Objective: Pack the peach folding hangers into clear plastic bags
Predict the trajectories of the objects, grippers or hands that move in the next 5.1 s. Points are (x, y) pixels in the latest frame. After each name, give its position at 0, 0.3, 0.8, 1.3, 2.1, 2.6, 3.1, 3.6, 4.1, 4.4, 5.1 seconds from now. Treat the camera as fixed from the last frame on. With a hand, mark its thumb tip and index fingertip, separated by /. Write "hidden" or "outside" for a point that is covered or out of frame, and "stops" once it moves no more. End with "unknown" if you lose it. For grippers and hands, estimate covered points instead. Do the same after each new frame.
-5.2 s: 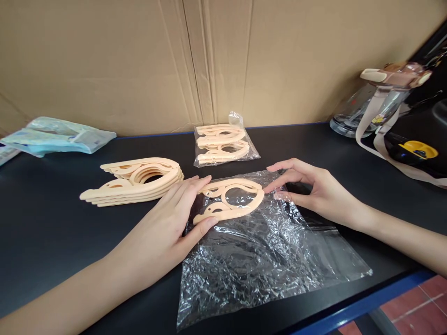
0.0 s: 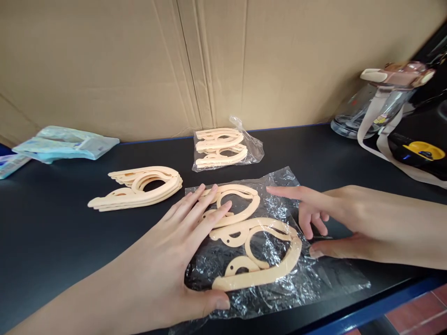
clear plastic bag: (269, 251) (265, 250) (261, 250) (259, 251) (261, 249) (261, 249) (261, 249) (261, 249) (258, 246) (258, 245) (268, 255)
peach folding hanger: (253, 251) (246, 249) (235, 250) (229, 253) (235, 264) stops
peach folding hanger: (137, 183) (137, 183) (137, 183) (137, 183) (137, 183) (134, 182) (214, 200) (245, 227) (321, 192) (301, 197) (263, 204)
left hand: (219, 294)/(229, 205) (226, 288)/(228, 203) (230, 294)/(224, 199) (207, 263)/(212, 182) (144, 182)/(138, 148) (138, 192)/(136, 150) (208, 221)/(200, 159) (243, 259)/(232, 186) (202, 214)/(204, 203) (208, 218)/(209, 193) (212, 228)/(210, 187)
right hand: (308, 244)/(265, 188) (309, 256)/(260, 190) (318, 266)/(259, 202) (319, 254)/(261, 200) (292, 194)/(270, 164) (291, 196)/(269, 164) (269, 240)/(256, 167) (264, 245)/(240, 201) (324, 201)/(298, 158) (309, 210)/(282, 171) (295, 218)/(273, 158)

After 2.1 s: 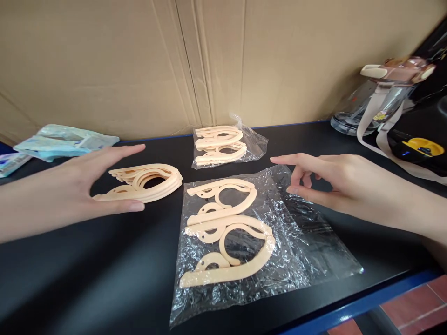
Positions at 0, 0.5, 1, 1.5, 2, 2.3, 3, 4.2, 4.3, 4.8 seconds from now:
clear plastic bag: (258, 242) (258, 242) (258, 242) (258, 242) (257, 241) (257, 241) (267, 249) (260, 244) stops
peach folding hanger: (138, 181) (134, 179) (212, 194) (243, 220) (319, 188) (299, 193) (262, 200) (226, 200) stops
left hand: (144, 179)/(138, 145) (137, 189)/(135, 148) (207, 215)/(198, 156) (241, 252)/(231, 181) (201, 210)/(203, 199) (207, 213)/(208, 190) (211, 224)/(209, 184) (213, 221)/(210, 178) (215, 222)/(213, 184) (211, 224)/(220, 190)
right hand: (290, 189)/(268, 161) (288, 191)/(267, 160) (266, 234)/(254, 163) (262, 239)/(238, 195) (322, 196)/(296, 154) (307, 205)/(280, 167) (293, 214)/(271, 155) (256, 205)/(250, 168) (256, 206)/(250, 168) (263, 199)/(248, 169)

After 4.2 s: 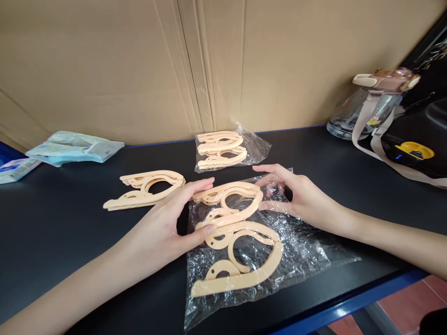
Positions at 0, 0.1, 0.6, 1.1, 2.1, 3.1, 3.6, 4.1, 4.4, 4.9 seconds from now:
peach folding hanger: (145, 187) (145, 187) (145, 187) (145, 187) (145, 186) (243, 240) (342, 159) (315, 214) (293, 229) (284, 234)
left hand: (217, 221)/(213, 181) (218, 222)/(216, 186) (215, 224)/(223, 192) (213, 226)/(225, 201) (153, 193)/(155, 166) (240, 255)/(246, 204) (207, 225)/(229, 225) (213, 242)/(236, 221) (215, 273)/(237, 216) (215, 286)/(235, 215)
right hand: (257, 206)/(250, 171) (257, 207)/(251, 171) (263, 201)/(249, 172) (262, 200)/(250, 174) (285, 180)/(269, 176) (259, 269)/(238, 212) (348, 171)/(327, 127) (336, 222)/(294, 183) (318, 245)/(275, 196) (308, 253)/(267, 200)

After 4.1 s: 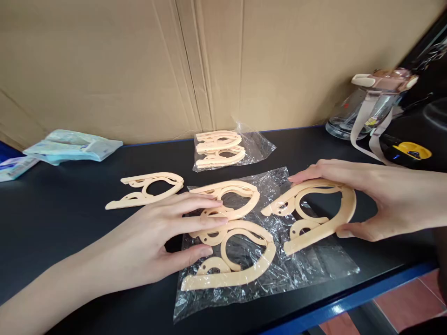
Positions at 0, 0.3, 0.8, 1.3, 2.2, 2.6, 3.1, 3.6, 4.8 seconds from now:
peach folding hanger: (229, 253) (229, 253) (226, 257) (226, 258) (222, 259) (223, 263) hidden hidden hidden
peach folding hanger: (311, 213) (288, 227) (280, 233) (274, 245) (250, 253) (235, 255) (224, 252) (224, 251) (230, 254)
left hand: (209, 240)/(232, 220) (211, 271)/(233, 215) (210, 284)/(232, 214) (211, 283)/(234, 214) (207, 304)/(231, 212) (207, 299)/(230, 211) (205, 288)/(229, 207) (173, 231)/(156, 246) (174, 276)/(167, 277)
right hand: (332, 221)/(291, 182) (314, 244)/(272, 196) (304, 252)/(264, 199) (304, 255)/(261, 213) (291, 278)/(248, 212) (285, 267)/(244, 210) (276, 264)/(241, 211) (279, 251)/(246, 200) (275, 259)/(246, 204)

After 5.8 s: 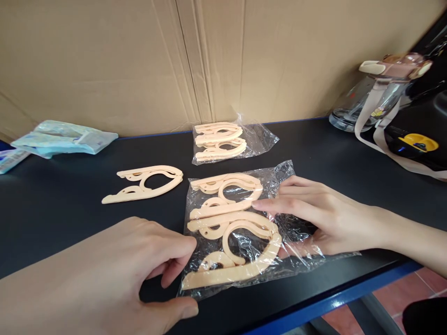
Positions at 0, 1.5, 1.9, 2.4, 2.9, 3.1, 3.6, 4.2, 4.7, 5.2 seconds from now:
peach folding hanger: (143, 182) (143, 182) (143, 182) (143, 182) (143, 182) (143, 183) (147, 193) (150, 176) (239, 244) (241, 240)
left hand: (184, 289)/(150, 286) (189, 274)/(163, 291) (190, 275)/(163, 287) (190, 275)/(153, 294) (153, 201)/(154, 158) (150, 194)/(153, 161) (158, 200)/(158, 162) (158, 187)/(156, 149) (237, 258)/(250, 201) (247, 264)/(250, 220)
right hand: (279, 250)/(249, 206) (279, 249)/(249, 208) (279, 245)/(249, 205) (281, 242)/(251, 202) (286, 185)/(266, 162) (280, 191)/(264, 169) (284, 191)/(272, 163) (287, 184)/(285, 152) (268, 277)/(248, 212) (265, 258)/(244, 214)

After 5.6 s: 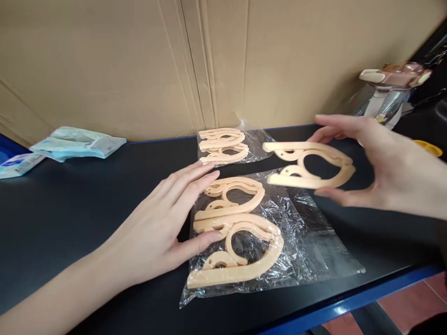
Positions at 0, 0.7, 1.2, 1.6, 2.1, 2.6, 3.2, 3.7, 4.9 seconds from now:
clear plastic bag: (264, 234) (263, 234) (261, 233) (265, 233) (263, 234) (260, 233) (257, 232) (267, 233) (253, 225)
peach folding hanger: (230, 196) (230, 196) (230, 196) (230, 196) (230, 196) (230, 196) (230, 196) (228, 186) (232, 183)
peach folding hanger: (235, 248) (235, 248) (235, 248) (235, 248) (235, 248) (235, 248) (235, 248) (236, 255) (250, 247)
peach folding hanger: (309, 166) (309, 199) (267, 216) (265, 216) (252, 217) (236, 223) (234, 221) (233, 218) (244, 216)
left hand: (222, 232)/(221, 176) (217, 229)/(221, 186) (216, 229)/(220, 186) (235, 296)/(255, 228) (225, 264)/(226, 186) (224, 254)/(224, 187) (218, 246)/(225, 190) (222, 247)/(260, 217) (284, 301)/(293, 289)
right hand: (314, 183)/(306, 126) (325, 215)/(298, 176) (289, 243)/(265, 184) (298, 234)/(269, 170) (301, 219)/(266, 170) (282, 227)/(255, 179) (289, 199)/(267, 167) (294, 186)/(284, 179) (249, 181)/(245, 173)

